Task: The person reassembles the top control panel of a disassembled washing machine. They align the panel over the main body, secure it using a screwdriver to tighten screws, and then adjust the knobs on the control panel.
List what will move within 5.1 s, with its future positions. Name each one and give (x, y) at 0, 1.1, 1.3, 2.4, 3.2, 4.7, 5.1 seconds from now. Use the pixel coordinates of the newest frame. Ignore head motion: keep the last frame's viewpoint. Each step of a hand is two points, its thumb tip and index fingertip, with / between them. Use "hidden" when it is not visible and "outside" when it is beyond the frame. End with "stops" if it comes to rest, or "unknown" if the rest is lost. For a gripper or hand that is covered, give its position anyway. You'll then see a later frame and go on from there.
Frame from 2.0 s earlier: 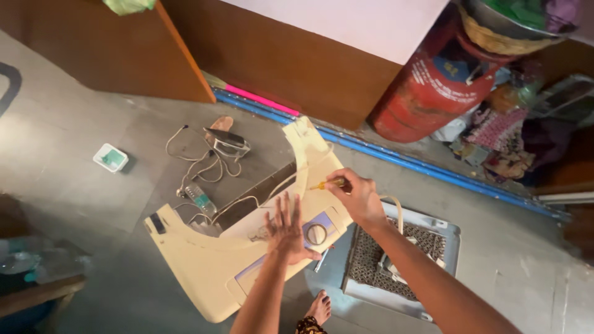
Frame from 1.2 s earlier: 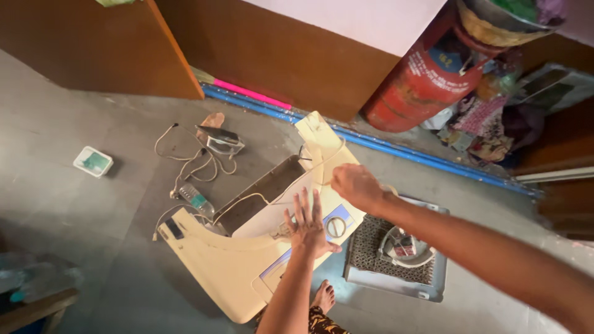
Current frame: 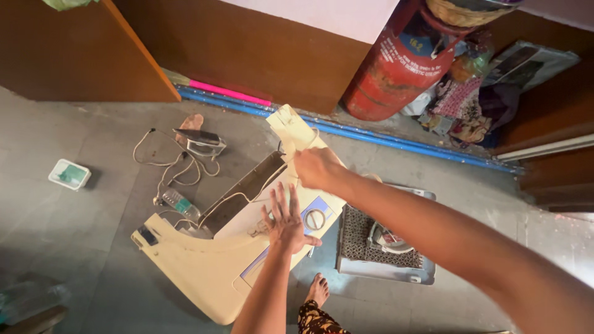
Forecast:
yellow-handled screwdriver: hidden (288, 161) (281, 171) (291, 180) (284, 171) (272, 225) (265, 226)
left hand: (320, 247)/(289, 185) (288, 161)/(288, 154) (269, 167)/(269, 163) (285, 208)/(286, 204) (284, 179)/(278, 194) (256, 282)/(230, 211) (256, 282)/(230, 212)
right hand: (309, 173)/(307, 166) (309, 153)/(319, 144) (307, 193)/(316, 157) (314, 197)/(316, 160) (314, 196)/(317, 157) (281, 232)/(279, 226) (275, 229)/(280, 226)

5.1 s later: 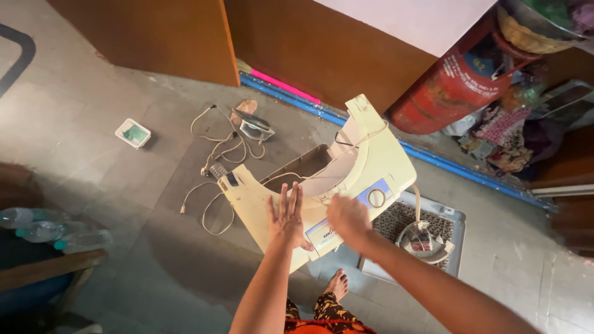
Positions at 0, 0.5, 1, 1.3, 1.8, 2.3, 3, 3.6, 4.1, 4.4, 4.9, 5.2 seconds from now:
yellow-handled screwdriver: (327, 204) (339, 206) (373, 203) (366, 200) (356, 195) (358, 198) hidden hidden (366, 189) (390, 186) (379, 187) (382, 184)
left hand: (310, 253)/(298, 186) (308, 251)/(297, 184) (307, 250)/(297, 181) (307, 246)/(297, 180) (306, 247)/(295, 180) (305, 248)/(293, 181) (305, 254)/(292, 184) (305, 255)/(291, 185) (366, 223)/(344, 210) (355, 208)/(344, 220) (372, 193)/(369, 204) (372, 194)/(365, 201)
right hand: (335, 209)/(340, 207) (343, 202)/(349, 213) (377, 209)/(378, 205) (367, 201)/(372, 203) (360, 191)/(363, 186) (361, 192)/(365, 189) (347, 214)/(345, 209) (348, 219)/(344, 214) (366, 190)/(372, 188) (393, 191)/(394, 183) (388, 184)/(387, 184) (385, 184)/(386, 180)

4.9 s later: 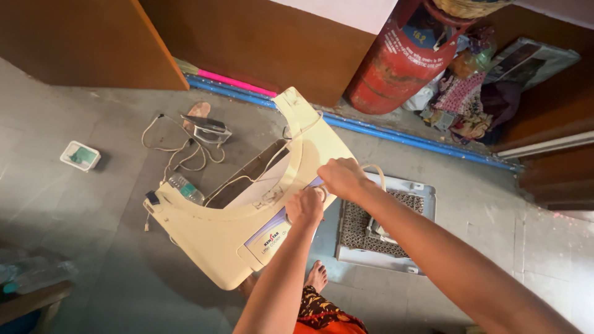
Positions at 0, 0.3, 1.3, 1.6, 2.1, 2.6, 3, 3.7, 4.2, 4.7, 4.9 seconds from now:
yellow-handled screwdriver: (321, 185) (324, 181) (331, 172) (333, 172) (332, 171) (335, 166) (330, 172) (339, 171) (331, 170) (274, 220) (259, 227)
left hand: (317, 190)/(317, 202) (319, 191)/(314, 199) (330, 203)/(315, 174) (330, 209)/(317, 178) (328, 212)/(320, 179) (328, 213)/(320, 180) (320, 210)/(320, 182) (324, 210)/(320, 179) (324, 211)/(304, 191) (271, 250)/(244, 228) (266, 251)/(241, 232)
right hand: (329, 181)/(329, 180) (327, 180)/(328, 176) (337, 174)/(338, 170) (334, 175)/(338, 171) (334, 173)/(341, 172) (338, 162)/(340, 160) (335, 169)/(339, 165) (347, 170)/(349, 168) (335, 172)/(337, 169) (280, 220)/(279, 213) (265, 225)/(267, 218)

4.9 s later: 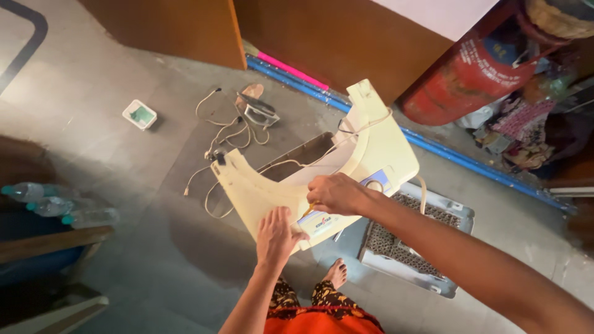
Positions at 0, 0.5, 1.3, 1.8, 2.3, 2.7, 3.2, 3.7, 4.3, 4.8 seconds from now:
yellow-handled screwdriver: (309, 211) (303, 210) hidden hidden hidden hidden hidden hidden (295, 190) (314, 198)
left hand: (309, 236)/(288, 213) (307, 230)/(290, 209) (298, 215)/(301, 209) (305, 208)/(304, 205) (300, 216)/(296, 211) (295, 218)/(296, 214) (292, 219)/(294, 216) (292, 203)/(289, 203) (300, 199)/(296, 197) (313, 204)/(311, 200)
right hand: (315, 210)/(318, 203) (313, 206)/(313, 206) (306, 225)/(305, 221) (305, 203)/(304, 197) (303, 213)/(301, 213) (299, 227)/(295, 221) (292, 222)/(289, 218) (291, 201)/(288, 197) (295, 187)/(289, 179) (317, 196)/(321, 193)

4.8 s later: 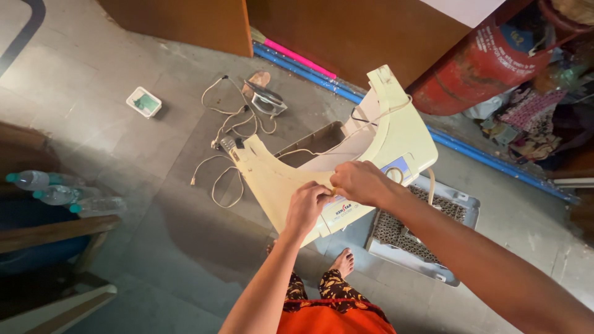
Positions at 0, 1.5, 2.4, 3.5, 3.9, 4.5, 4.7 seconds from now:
yellow-handled screwdriver: (333, 192) hidden hidden (351, 183) hidden hidden hidden
left hand: (331, 198)/(330, 194) (321, 200)/(322, 195) (326, 192)/(325, 190) (322, 205)/(320, 197) (336, 199)/(334, 182) (331, 181)/(327, 180) (335, 190)/(332, 186)
right hand: (336, 190)/(341, 187) (323, 197)/(324, 193) (326, 187)/(330, 175) (357, 177)/(356, 175) (344, 191)/(341, 185) (325, 176)/(325, 163) (329, 188)/(328, 175)

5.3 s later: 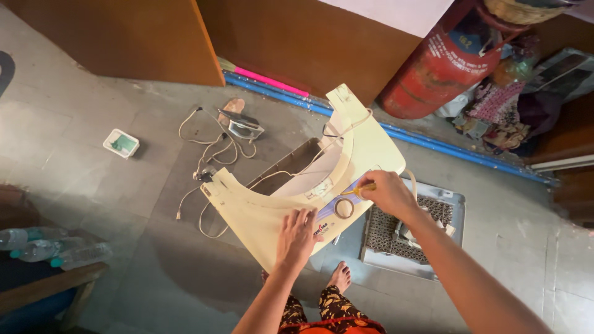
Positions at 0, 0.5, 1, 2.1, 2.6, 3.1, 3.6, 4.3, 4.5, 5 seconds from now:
yellow-handled screwdriver: (361, 188) (358, 192) (350, 189) (354, 190) (346, 192) (341, 188) (353, 189) (329, 200) stops
left hand: (322, 238)/(314, 209) (320, 230)/(308, 185) (320, 230)/(308, 185) (321, 230)/(309, 185) (322, 230)/(309, 185) (322, 229)/(310, 185) (316, 193)/(316, 188) (311, 195)/(316, 180) stops
right hand: (360, 193)/(360, 186) (360, 195)/(358, 189) (357, 194)/(355, 190) (359, 192)/(356, 188) (353, 194)/(350, 190) (346, 190)/(346, 186) (358, 186)/(357, 190) (332, 218)/(332, 199) (329, 222)/(330, 204) (326, 222)/(328, 203)

